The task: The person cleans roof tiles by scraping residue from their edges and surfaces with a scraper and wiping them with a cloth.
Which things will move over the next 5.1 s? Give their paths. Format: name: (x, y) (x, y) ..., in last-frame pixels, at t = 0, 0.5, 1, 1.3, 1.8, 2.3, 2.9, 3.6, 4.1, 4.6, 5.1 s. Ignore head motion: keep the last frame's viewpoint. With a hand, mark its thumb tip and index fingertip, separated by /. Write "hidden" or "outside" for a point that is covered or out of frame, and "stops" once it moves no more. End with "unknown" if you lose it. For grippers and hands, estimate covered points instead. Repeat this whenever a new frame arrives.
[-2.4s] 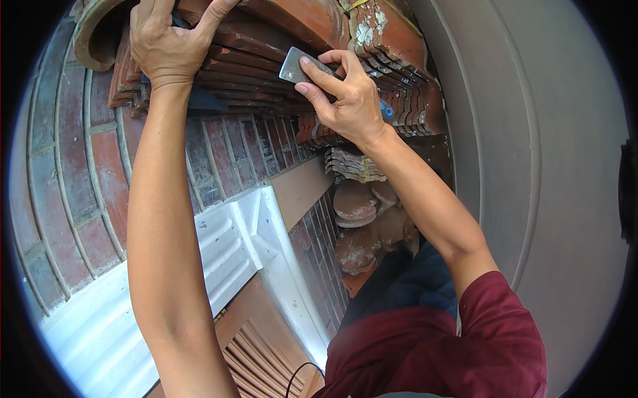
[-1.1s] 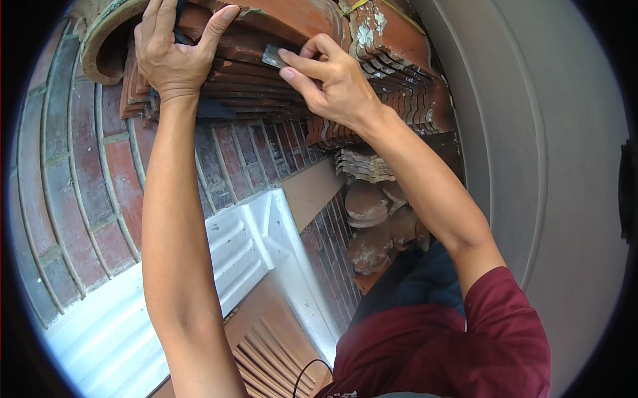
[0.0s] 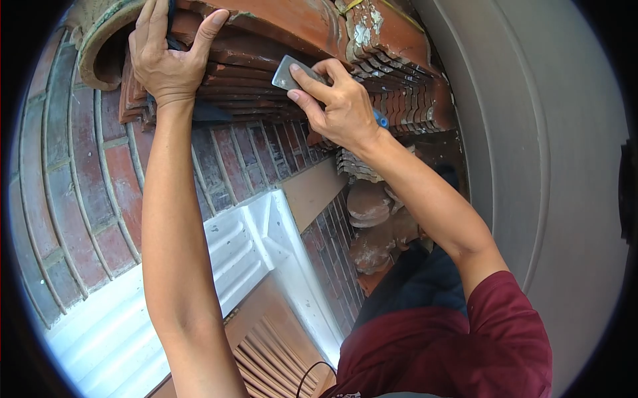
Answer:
metal scraper with blue handle: (315, 86) (290, 71) (300, 8) outside hidden hidden hidden hidden hidden hidden outside
dark blue cloth: (204, 107) (203, 110) (191, 110) (142, 111) (142, 115) (220, 70) (288, 70) (267, 63) (300, 120) (177, 37) (180, 46)
terracotta roof tile: (277, 22) (272, 23) outside (230, 0) (230, 4) (256, 5) (258, 10) (260, 13) (264, 11) (261, 9) outside
left hand: (225, 10)/outside (225, 14)/outside (224, 12)/outside (222, 12)/outside (186, 16)/outside (234, 79)/(213, 74) (290, 66)/(273, 57) (269, 59)/(249, 51) (298, 119)/(289, 109) (209, 8)/outside (234, 19)/outside
right hand: (292, 95)/(294, 72) (267, 84)/(267, 58) (248, 31)/outside outside outside outside outside outside outside outside outside

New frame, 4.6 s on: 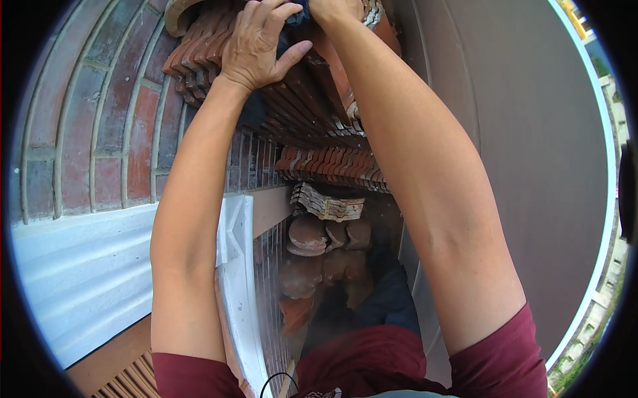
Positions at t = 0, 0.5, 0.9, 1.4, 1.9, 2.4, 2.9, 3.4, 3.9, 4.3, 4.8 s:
metal scraper with blue handle: hidden (382, 85) (337, 131) (329, 120) (329, 122) (316, 123) (310, 103) (316, 104) (335, 120) (327, 101) (328, 106)
terracotta roof tile: (331, 62) (336, 57) (341, 54) stops
left hand: (309, 43)/(301, 3) (318, 62)/(309, 6) (314, 62)/(307, 8) (312, 67)/(302, 7) unknown
right hand: outside (365, 74)/(368, 67) (319, 131)/(340, 128) (307, 116)/(329, 119) (310, 115)/(328, 126) (308, 132)/(322, 114) (305, 112)/(318, 93) (313, 111)/(317, 97) (336, 126)/(331, 122) (327, 109)/(327, 109) (330, 116)/(330, 117)

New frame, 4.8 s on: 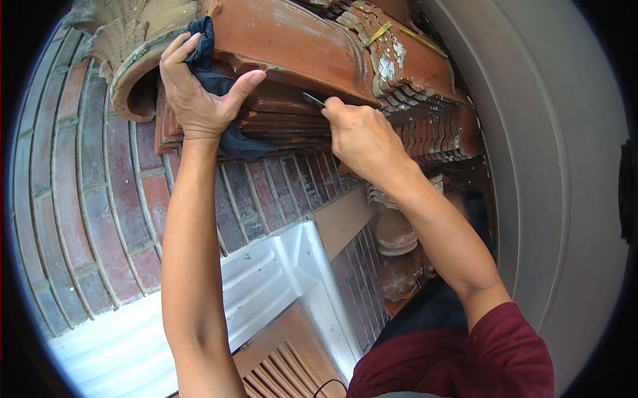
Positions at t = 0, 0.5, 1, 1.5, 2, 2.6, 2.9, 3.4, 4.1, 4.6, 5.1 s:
metal scraper with blue handle: (321, 104) (289, 116) (304, 122) (285, 123) (336, 120) (275, 60) stops
dark blue cloth: (215, 85) (215, 85) (215, 85) (216, 84) (218, 85) (218, 105) (226, 120) (276, 123) (346, 122) (372, 128) (370, 128)
terracotta roof tile: (289, 44) (290, 46) (290, 48) (293, 47) (295, 50) (248, 42) (249, 34) (268, 26) (256, 36) (260, 41) (270, 80)
right hand: (330, 115)/(333, 115) (298, 127)/(298, 107) (290, 145)/(307, 110) (287, 142)/(301, 110) (330, 135)/(343, 116) (252, 83)/(264, 54) (256, 77)/(272, 60) (254, 77)/(273, 59) (258, 76)/(274, 60) (267, 74)/(270, 58) (276, 67)/(273, 55)

